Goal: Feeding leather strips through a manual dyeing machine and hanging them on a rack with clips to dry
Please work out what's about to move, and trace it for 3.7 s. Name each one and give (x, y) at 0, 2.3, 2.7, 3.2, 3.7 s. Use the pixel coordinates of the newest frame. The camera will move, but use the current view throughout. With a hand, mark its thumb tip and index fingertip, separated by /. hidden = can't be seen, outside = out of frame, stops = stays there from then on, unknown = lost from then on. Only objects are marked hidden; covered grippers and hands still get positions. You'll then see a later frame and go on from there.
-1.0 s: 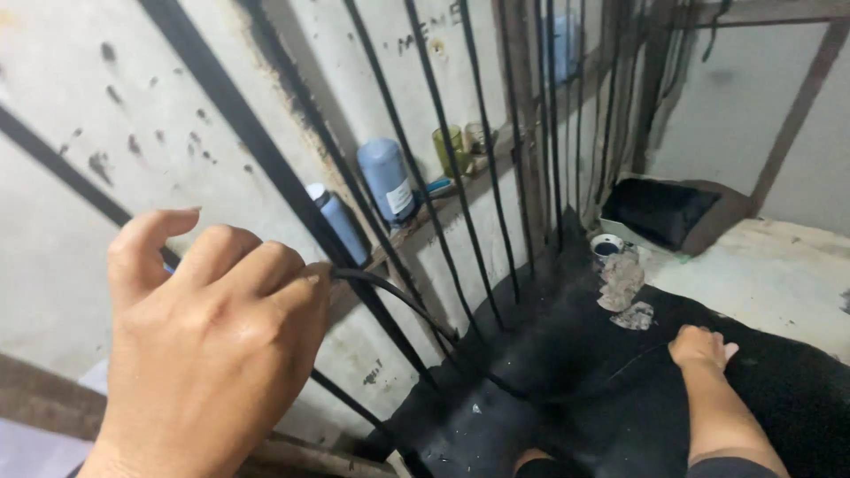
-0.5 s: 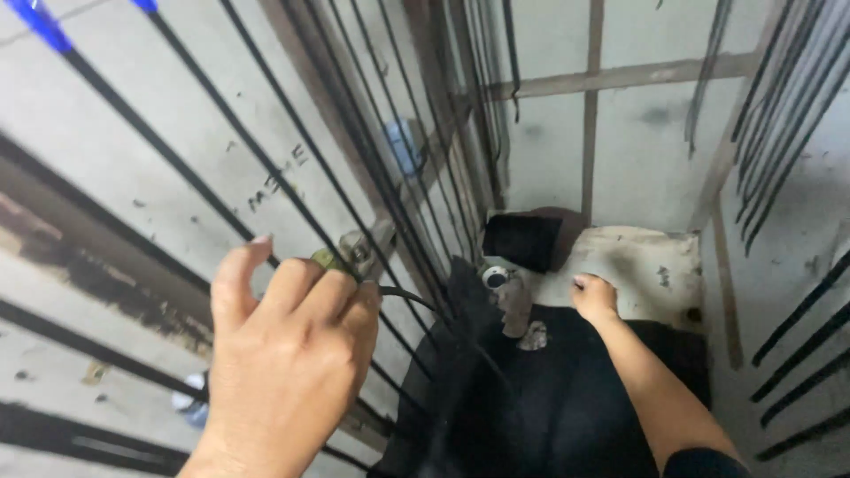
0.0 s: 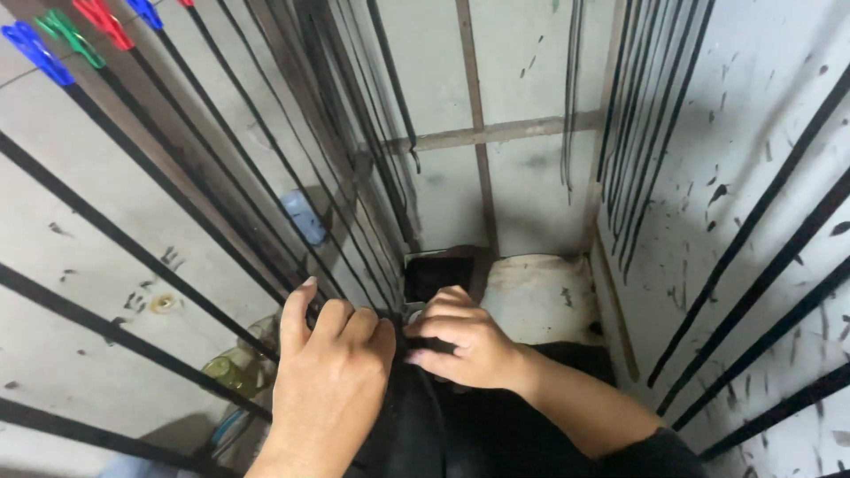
black leather strip: (430, 392) (581, 54) (612, 18) outside outside
left hand: (369, 331)/(372, 350) (503, 154)/(501, 151) outside outside outside
right hand: (406, 351)/(408, 336) outside outside outside outside

